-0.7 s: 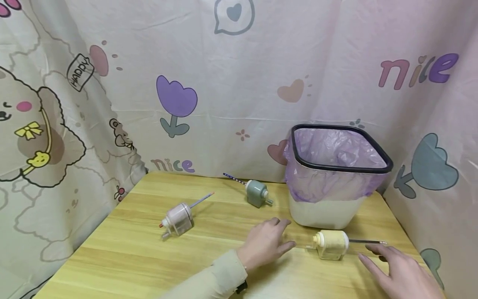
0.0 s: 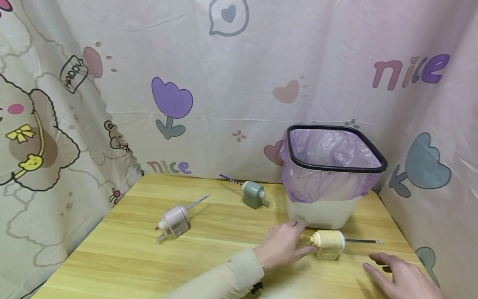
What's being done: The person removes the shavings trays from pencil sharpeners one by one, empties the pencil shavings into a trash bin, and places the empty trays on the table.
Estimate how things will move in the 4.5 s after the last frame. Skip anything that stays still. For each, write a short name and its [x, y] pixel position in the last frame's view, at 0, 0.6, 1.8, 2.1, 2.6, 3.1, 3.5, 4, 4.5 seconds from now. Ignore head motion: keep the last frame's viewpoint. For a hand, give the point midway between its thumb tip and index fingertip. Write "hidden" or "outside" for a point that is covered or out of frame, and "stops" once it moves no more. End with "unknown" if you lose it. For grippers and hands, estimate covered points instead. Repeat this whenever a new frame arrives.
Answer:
yellow pencil sharpener with pencil: [329, 243] [329, 243] [330, 241] [328, 241] [317, 241] [302, 240] [286, 237] [273, 235] [261, 234]
clear yellowish shavings tray: [328, 253] [328, 253] [331, 253] [330, 254] [319, 253] [303, 251] [288, 249] [275, 247] [264, 245]
left hand: [309, 241] [317, 244] [324, 244] [322, 245] [311, 245] [296, 242] [282, 239] [267, 236] [256, 235]
right hand: [366, 268] [371, 271] [377, 276] [374, 276] [366, 274] [349, 269] [331, 262] [315, 256] [305, 253]

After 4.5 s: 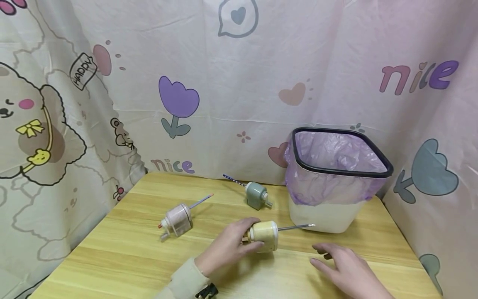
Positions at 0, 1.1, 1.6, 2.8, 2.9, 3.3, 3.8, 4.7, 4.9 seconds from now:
clear yellowish shavings tray: [266, 247] [260, 249] [262, 252] [262, 255] stops
left hand: [259, 236] [253, 237] [254, 239] [255, 244] stops
right hand: [307, 257] [275, 248] [270, 250] [265, 249] stops

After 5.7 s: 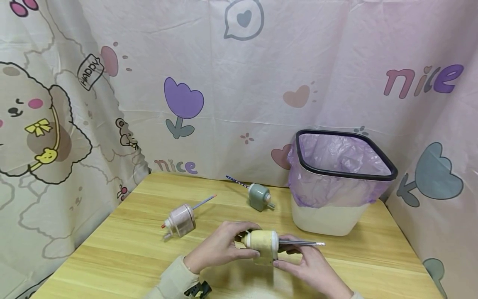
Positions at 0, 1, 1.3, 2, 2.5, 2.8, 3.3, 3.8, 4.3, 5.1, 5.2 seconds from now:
yellow pencil sharpener with pencil: [263, 243] [263, 243] [263, 243] [263, 244] [263, 244] [261, 242] [261, 242] [257, 241] [253, 241] [257, 245] [258, 245]
clear yellowish shavings tray: [264, 258] [265, 259] [265, 259] [265, 260] [265, 259] [269, 258] [270, 257] [281, 253] [300, 253] [313, 253] [314, 252]
left hand: [257, 247] [257, 247] [257, 247] [257, 247] [257, 248] [256, 246] [255, 246] [252, 244] [247, 243] [252, 247] [252, 247]
right hand: [268, 253] [269, 254] [268, 255] [269, 256] [269, 255] [271, 254] [273, 254] [285, 255] [304, 256] [318, 256] [319, 256]

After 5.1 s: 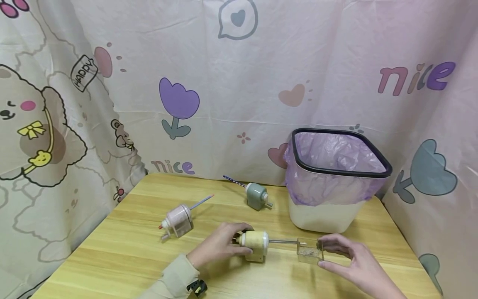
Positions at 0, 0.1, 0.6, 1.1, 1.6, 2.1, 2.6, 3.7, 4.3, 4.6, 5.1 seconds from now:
clear yellowish shavings tray: [310, 251] [311, 250] [314, 246] [319, 242] [335, 228] [353, 209] [367, 190] [373, 158] [363, 150] [358, 148] [351, 146]
left hand: [249, 246] [250, 246] [251, 248] [253, 248] [262, 204] [278, 179] [292, 171] [298, 162] stops
right hand: [315, 254] [315, 253] [319, 250] [326, 243] [343, 231] [364, 213] [380, 195] [384, 157] [371, 149] [364, 146] [354, 146]

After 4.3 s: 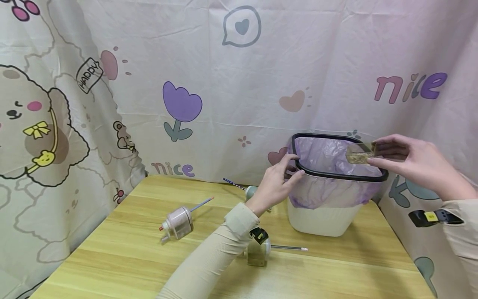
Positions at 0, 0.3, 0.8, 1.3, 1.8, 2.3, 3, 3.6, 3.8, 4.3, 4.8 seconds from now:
clear yellowish shavings tray: [361, 154] [356, 152] [349, 150] [346, 149] [347, 150] [348, 149] [348, 149] [346, 151] [346, 152] [344, 155] [345, 156]
right hand: [368, 153] [361, 150] [352, 150] [349, 150] [350, 151] [349, 151] [348, 151] [345, 154] stops

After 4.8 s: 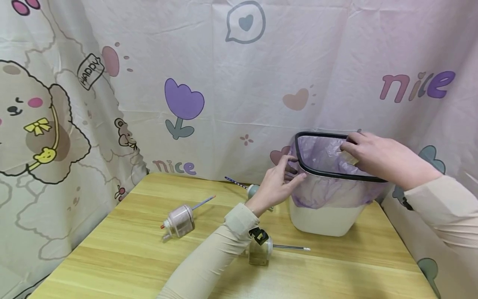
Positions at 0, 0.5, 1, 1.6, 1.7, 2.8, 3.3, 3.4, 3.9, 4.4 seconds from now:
clear yellowish shavings tray: [350, 155] [355, 155] [354, 156] [358, 163] [359, 163] [357, 190] [347, 207] [345, 209] [340, 220] [334, 230]
left hand: [299, 168] [298, 171] [297, 176] [291, 179] [291, 179] [287, 185] [284, 194] [284, 196] [280, 201] [273, 202]
right hand: [350, 157] [356, 157] [361, 160] [365, 164] [367, 165] [367, 197] [357, 214] [355, 217] [346, 226] [338, 235]

